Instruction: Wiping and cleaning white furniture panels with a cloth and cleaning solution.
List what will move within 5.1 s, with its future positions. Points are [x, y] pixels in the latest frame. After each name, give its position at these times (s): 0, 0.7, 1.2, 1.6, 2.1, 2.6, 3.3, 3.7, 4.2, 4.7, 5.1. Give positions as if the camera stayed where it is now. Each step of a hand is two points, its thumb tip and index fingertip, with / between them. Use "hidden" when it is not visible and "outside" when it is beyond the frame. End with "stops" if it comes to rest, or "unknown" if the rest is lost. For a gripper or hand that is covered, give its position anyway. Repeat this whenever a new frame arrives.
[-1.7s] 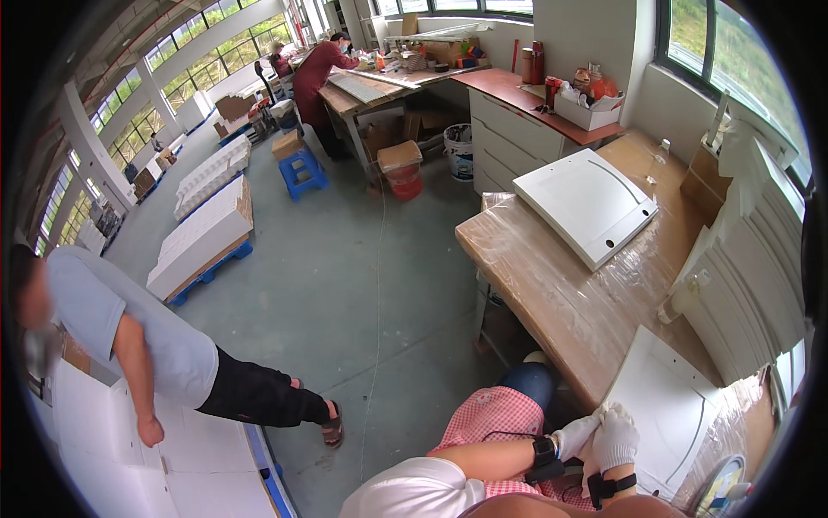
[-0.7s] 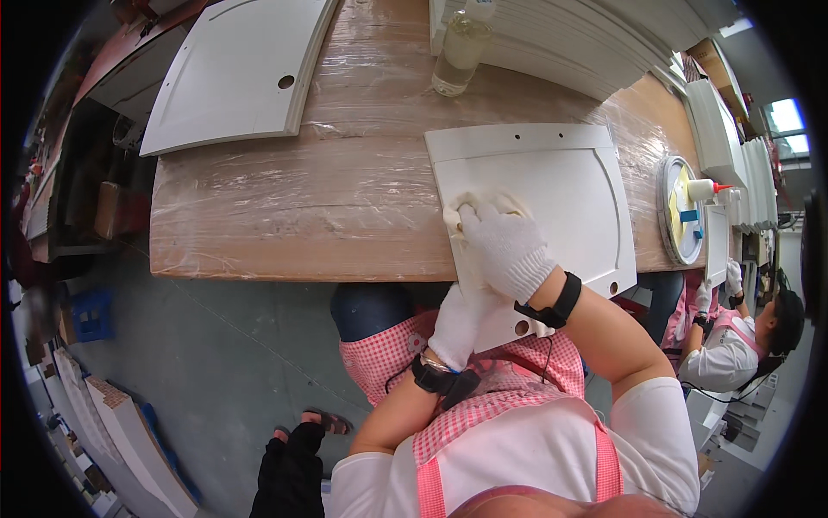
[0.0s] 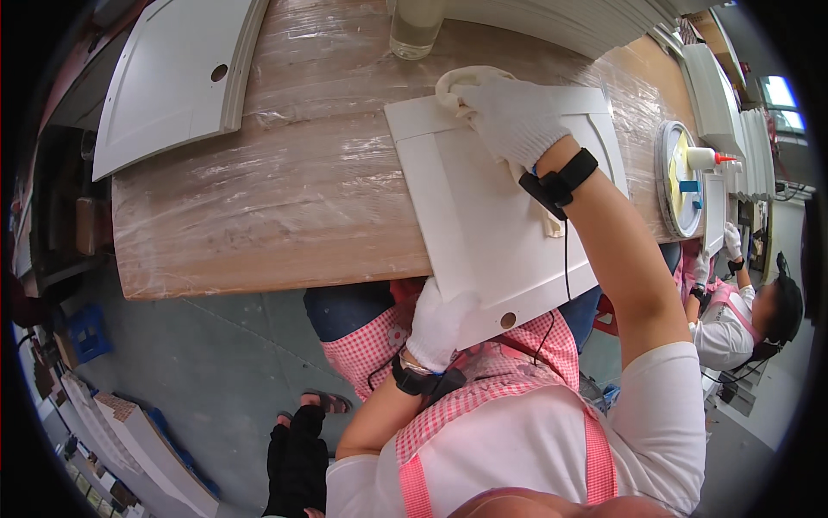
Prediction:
cream wiping cloth: [471, 91] [514, 126] [515, 141] [521, 136] [457, 88] [450, 84] [541, 95] [547, 90] [539, 91] [538, 92] [452, 85]
clear plastic bottle of cleaning solution: [417, 26] [417, 26] [417, 26] [417, 26] [417, 26] [417, 26] [417, 26] [396, 3] [339, 130] [301, 31] [302, 60]
left hand: [476, 295]/[470, 271] [452, 288]/[442, 273] [627, 441]/[621, 419] [614, 432]/[600, 417] [458, 300]/[443, 282] [468, 299]/[458, 281] [374, 96]/[332, 66] [416, 28]/outside [304, 149]/[320, 106] [339, 61]/[290, 22] [345, 147]/[292, 115]
right hand: [461, 112]/[453, 110] [511, 147]/[508, 136] [516, 142]/[512, 135] [516, 140]/[514, 132] [450, 124]/[432, 112] [459, 119]/[432, 113] [537, 110]/[530, 106] [535, 109]/[521, 95] [528, 108]/[516, 95] [532, 105]/[518, 91] [445, 127]/[426, 116]

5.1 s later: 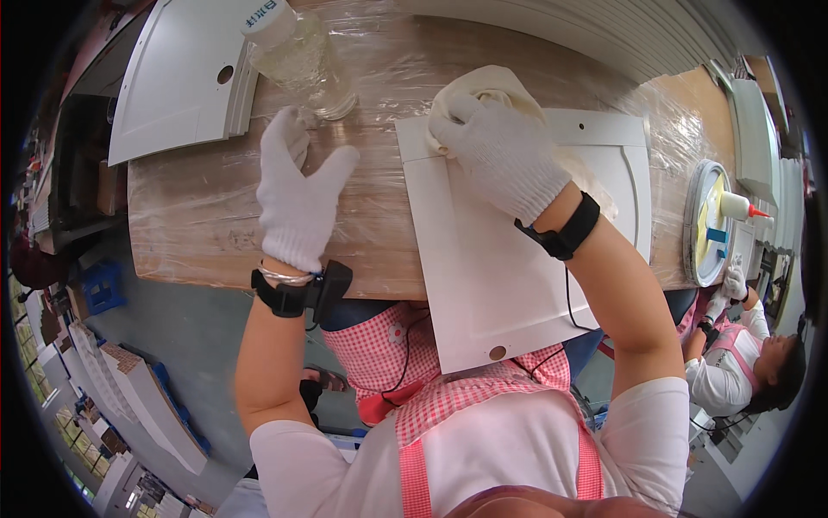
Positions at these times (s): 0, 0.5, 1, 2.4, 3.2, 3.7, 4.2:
white cabinet door panel: [530, 240] [530, 240] [536, 225] [529, 246] [531, 225] [500, 223] [498, 226]
cream wiping cloth: [481, 96] [473, 94] [490, 111] [478, 116] [528, 303] [609, 291] [664, 222]
left hand: [356, 158]/[304, 116] [438, 264]/[415, 216] [436, 264]/[426, 220] [440, 246]/[421, 211] [453, 246]/[401, 186] [401, 246]/[357, 193] [360, 301]/[338, 265]
right hand: [469, 142]/[450, 127] [462, 151]/[442, 133] [442, 146]/[438, 128] [456, 166]/[433, 142] [499, 325]/[496, 303] [598, 308]/[600, 288] [672, 188]/[672, 168]

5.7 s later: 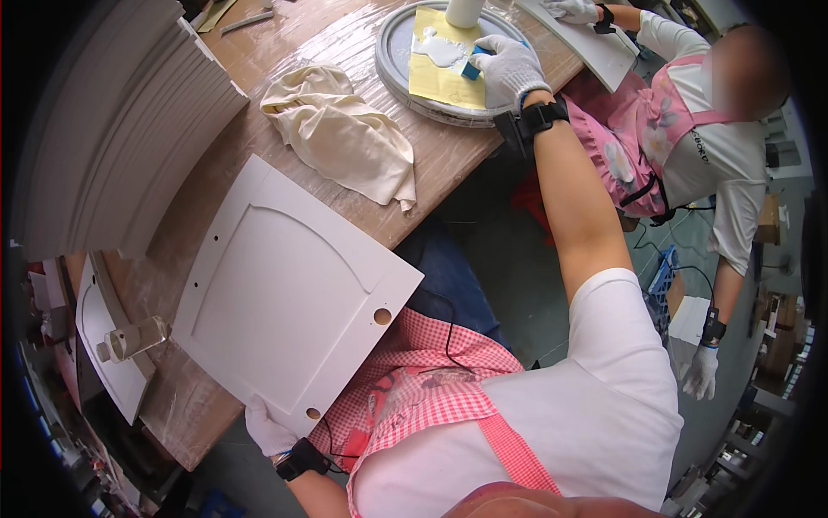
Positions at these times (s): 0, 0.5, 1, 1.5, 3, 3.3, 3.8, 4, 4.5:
white cabinet door panel: [287, 295] [292, 295] [295, 298] [275, 325] [264, 347] [262, 356] [265, 357] [263, 351] [273, 347]
long blue block: [476, 62] [474, 46] [486, 140] [397, 278] [381, 290] [380, 264] [352, 321] [361, 368] [327, 449]
left hand: [252, 395]/[259, 384] [254, 395]/[259, 383] [264, 404]/[267, 388] [263, 455]/[249, 429] [262, 470]/[243, 441] [260, 461]/[239, 425] [239, 463]/[234, 422] [234, 462]/[231, 419] [238, 458]/[234, 412]
right hand: [475, 56]/[480, 43] [469, 49]/[476, 37] [497, 147]/[495, 115] [403, 290]/[384, 267] [390, 290]/[368, 273] [390, 268]/[374, 244] [368, 336]/[347, 308] [377, 376]/[351, 356] [346, 447]/[305, 456]

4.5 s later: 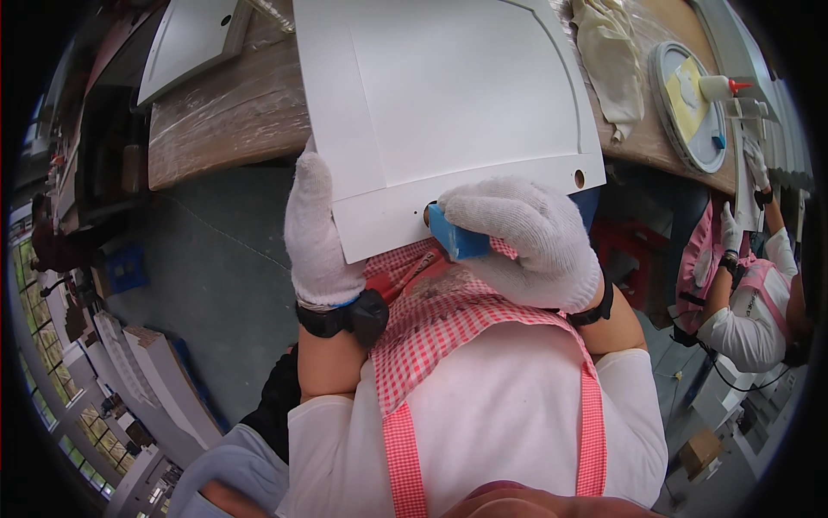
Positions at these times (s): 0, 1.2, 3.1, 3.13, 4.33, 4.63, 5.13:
white cabinet door panel: [446, 110] [448, 100] [469, 107] [467, 104] [443, 84] stops
long blue block: [457, 232] [526, 151] [586, 180] [580, 178] [541, 78] [547, 75] [542, 84]
left hand: [300, 159]/[344, 117] [352, 156]/[359, 136] [382, 164]/[369, 145] [383, 163]/[370, 144] [325, 206]/[349, 200] [209, 259]/[221, 243] [317, 229]/[331, 228]
right hand: [469, 250]/[452, 210] [518, 167]/[536, 123] [578, 185]/[589, 162] [577, 183]/[589, 160] [542, 78]/[538, 69] [548, 79]/[545, 69] [553, 78]/[539, 79]

